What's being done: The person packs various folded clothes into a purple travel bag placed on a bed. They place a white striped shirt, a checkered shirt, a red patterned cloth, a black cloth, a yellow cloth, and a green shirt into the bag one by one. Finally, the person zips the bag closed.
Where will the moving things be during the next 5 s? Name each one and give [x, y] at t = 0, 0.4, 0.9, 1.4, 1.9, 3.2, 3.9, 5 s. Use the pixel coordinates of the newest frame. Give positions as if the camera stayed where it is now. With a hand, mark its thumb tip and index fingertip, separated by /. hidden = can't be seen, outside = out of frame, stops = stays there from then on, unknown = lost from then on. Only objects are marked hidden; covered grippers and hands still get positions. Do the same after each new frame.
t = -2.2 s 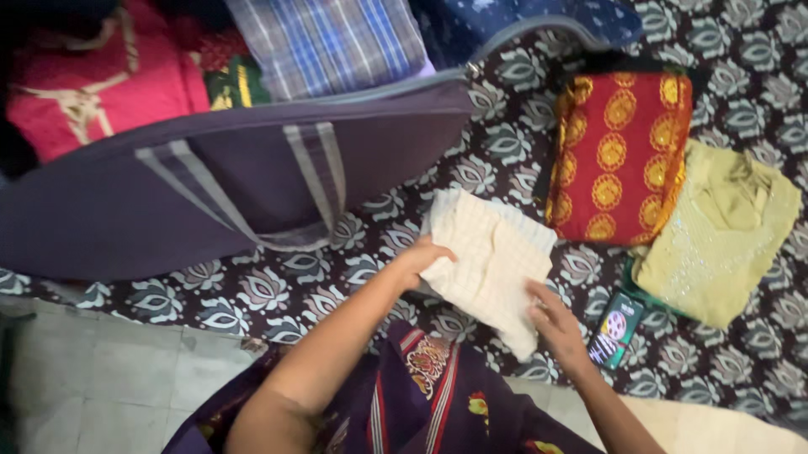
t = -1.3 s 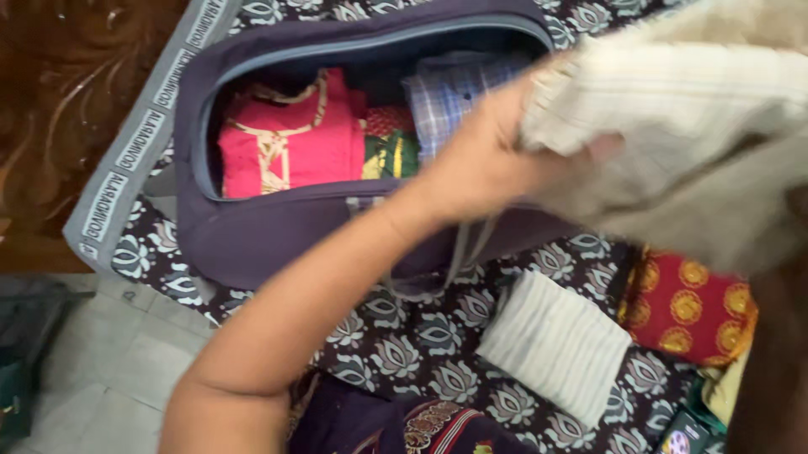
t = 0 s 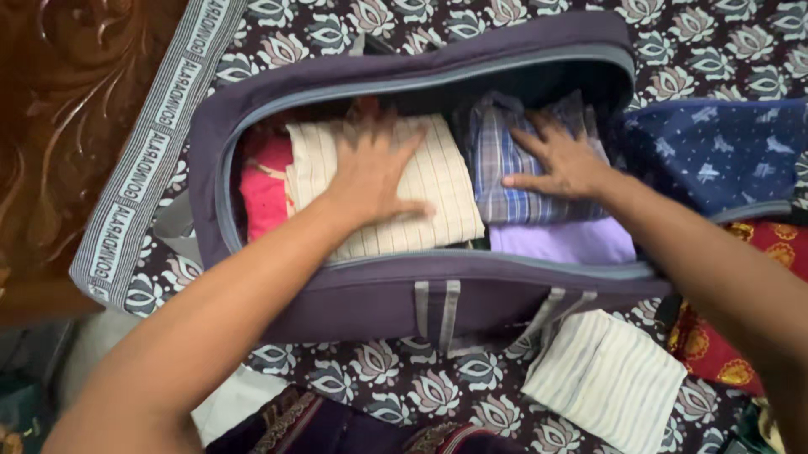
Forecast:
cream shirt with thin brown stripes: [381, 187] [389, 187] [384, 180] [384, 180] [385, 183] [391, 202] stops
white shirt with pale blue stripes: [606, 381] [606, 381] [606, 381] [606, 381] [606, 381] [606, 381] [644, 411] outside
blue plaid shirt: [530, 161] [529, 166] [545, 154] [543, 171] [544, 174] [519, 166] stops
left hand: [419, 211]/[413, 127] [427, 226]/[423, 145] [506, 209]/[500, 156] [500, 216]/[509, 146] [454, 200]/[446, 129] [616, 330]/[606, 298] [608, 407]/[594, 415] outside
right hand: [508, 183]/[515, 126] [512, 205]/[513, 133] [607, 187]/[568, 158] [572, 240]/[550, 159] [567, 250]/[546, 173] [725, 374]/[731, 360] outside/[652, 426] outside

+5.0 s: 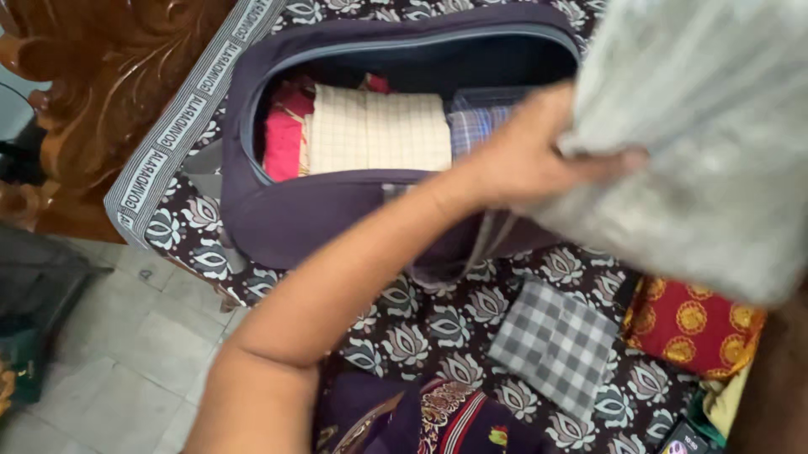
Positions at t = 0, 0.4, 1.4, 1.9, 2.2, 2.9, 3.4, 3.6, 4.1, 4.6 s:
cream shirt with thin brown stripes: [376, 134] [376, 134] [376, 134] [376, 134] [376, 134] [417, 124] [399, 105] [399, 105] [406, 109] [416, 166]
white shirt with pale blue stripes: [688, 145] [436, 87] [334, 133] [326, 143] [318, 134] [339, 137] [323, 140] [329, 150] [332, 145] [328, 153]
left hand: [641, 165]/[648, 103] [354, 88]/[360, 69] [278, 142]/[241, 94] [275, 144]/[269, 114] [341, 172]/[328, 93] [335, 109]/[312, 80] [356, 191]/[368, 122] [329, 223]/[371, 150] [334, 198]/[360, 140] [328, 206]/[354, 152]
right hand: [789, 187]/outside [491, 102]/[495, 74] [374, 130]/[386, 83] [372, 166]/[345, 108] [375, 115]/[374, 81] [422, 121]/[439, 106] [440, 196]/[418, 149] [443, 266]/[417, 249] [416, 168]/[406, 143] [444, 208]/[418, 192]

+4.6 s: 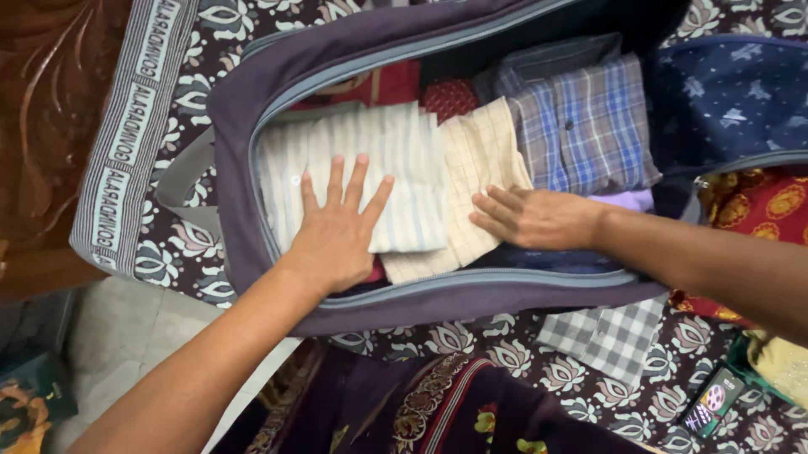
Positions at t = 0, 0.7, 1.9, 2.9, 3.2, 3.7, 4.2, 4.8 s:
cream shirt with thin brown stripes: [473, 183] [484, 195] [474, 179] [472, 188] [474, 190] [500, 175] stops
white shirt with pale blue stripes: [353, 180] [354, 192] [342, 196] [336, 188] [337, 183] [309, 151] stops
grey and white checkered shirt: [606, 334] [606, 334] [606, 334] [606, 334] [606, 334] [606, 334] [640, 333] [605, 319]
blue plaid shirt: [581, 124] [581, 124] [587, 134] [605, 153] stops
left hand: [365, 250]/[388, 175] [377, 169]/[336, 125] [339, 279]/[326, 158] [371, 259]/[397, 149] [344, 244]/[409, 188] [407, 220]/[432, 167] [655, 363]/[663, 336] [572, 308]/[566, 308]
right hand: [508, 223]/[473, 205] [444, 159]/[451, 127] [591, 188]/[559, 156] [437, 151]/[447, 126] [448, 136]/[461, 121] [678, 159]/[682, 131] [674, 318]/[674, 299] [645, 341]/[667, 339]

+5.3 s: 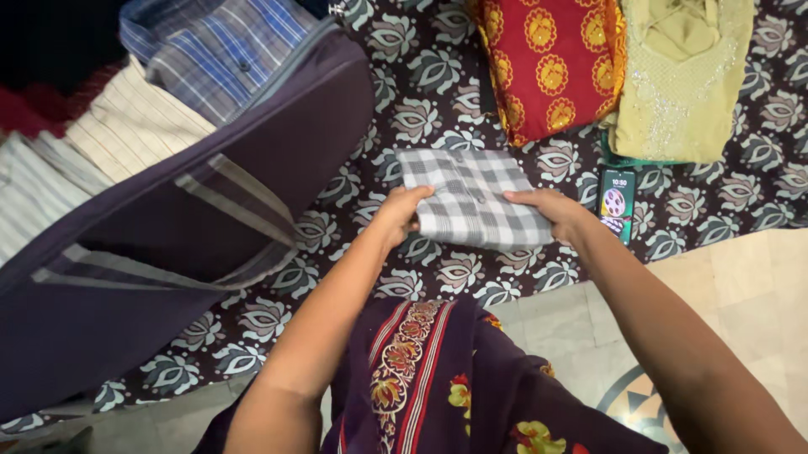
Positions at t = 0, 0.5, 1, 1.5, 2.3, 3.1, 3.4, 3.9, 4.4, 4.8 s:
grey and white checkered shirt: [470, 198] [553, 65] outside [136, 79] [131, 104] [121, 91] [146, 92] [147, 94] [153, 96] [153, 104]
blue plaid shirt: [225, 53] [225, 53] [225, 53] [225, 53] [225, 53] [301, 30] [295, 37] [294, 27] [312, 31] [319, 37]
left hand: [430, 189]/[436, 191] [457, 161]/[425, 86] outside [91, 151]/[81, 141] [94, 186]/[70, 177] [115, 168]/outside [149, 178]/[75, 69] [146, 181]/[77, 70] [145, 185]/[76, 72] [145, 174]/[63, 62]
right hand: [507, 195]/[506, 200] [577, 105]/[583, 32] outside [168, 75]/[180, 38] [197, 122]/[114, 35] [235, 39]/[214, 19] [216, 3]/outside outside outside [260, 22]/outside

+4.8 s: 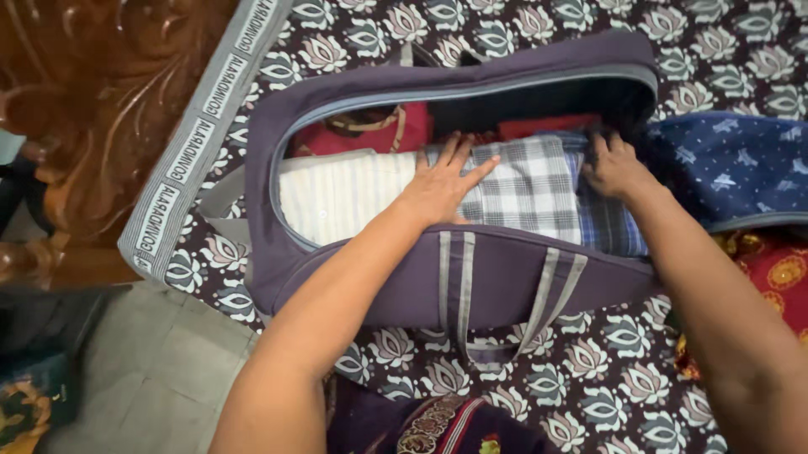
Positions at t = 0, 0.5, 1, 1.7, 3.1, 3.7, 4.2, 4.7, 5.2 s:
white shirt with pale blue stripes: [343, 195] [365, 194] [361, 202] stops
grey and white checkered shirt: [505, 192] [491, 189] [486, 199] [486, 199] [486, 199] [484, 199] [492, 181] [491, 194] [493, 201]
blue plaid shirt: [606, 202] [608, 175] [608, 175] [608, 175] [574, 189] [593, 187] [592, 186] [595, 181] [608, 170]
left hand: [472, 229]/[498, 152] [350, 172]/[337, 152] [432, 208]/[425, 134] [459, 244]/[474, 161] [609, 277]/[578, 262] [533, 247]/[562, 191] [526, 191]/[524, 164] [525, 244]/[533, 191] [509, 259]/[535, 209]
right hand: [587, 178]/[597, 136] [506, 196]/[515, 135] [499, 229]/[504, 149] [531, 222]/[544, 145] [588, 215]/[600, 205] [578, 228]/[576, 200] [596, 225]/[585, 201] [602, 237]/[581, 210] [656, 190]/[643, 173]

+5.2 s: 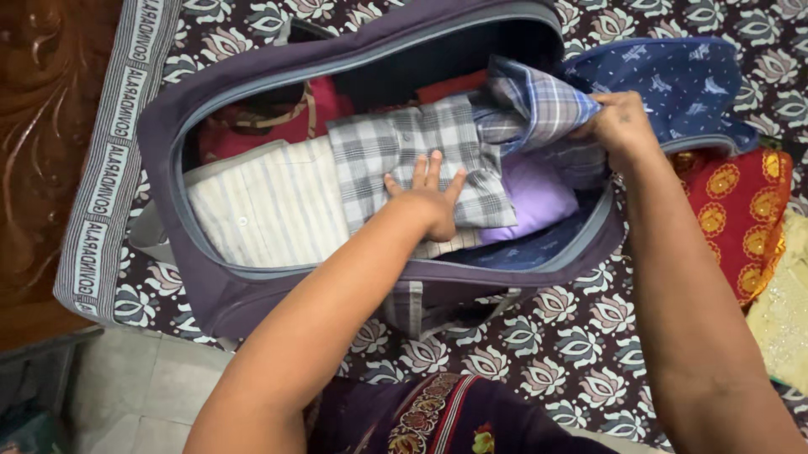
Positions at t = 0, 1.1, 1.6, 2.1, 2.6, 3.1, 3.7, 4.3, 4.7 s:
grey and white checkered shirt: [414, 170] [391, 179] [391, 179] [404, 191] [391, 169] [396, 167] [405, 193] stops
blue plaid shirt: [537, 111] [515, 159] [500, 168] [505, 171] [507, 147] [507, 147] [506, 149] [501, 165] [507, 176]
left hand: [440, 229]/[461, 169] [484, 178]/[444, 91] [456, 181]/[448, 129] [375, 193]/[360, 129] [287, 271]/[266, 180] [278, 223]/[271, 161] [395, 242]/[394, 150] [388, 243]/[391, 149] [389, 247]/[393, 155]
right hand: [584, 126]/[569, 110] [538, 206]/[517, 179] [511, 160]/[534, 110] [457, 188]/[447, 123] [382, 232]/[335, 201] [373, 253]/[338, 209] [438, 183]/[410, 129] [544, 186]/[515, 119] [480, 176]/[441, 86]

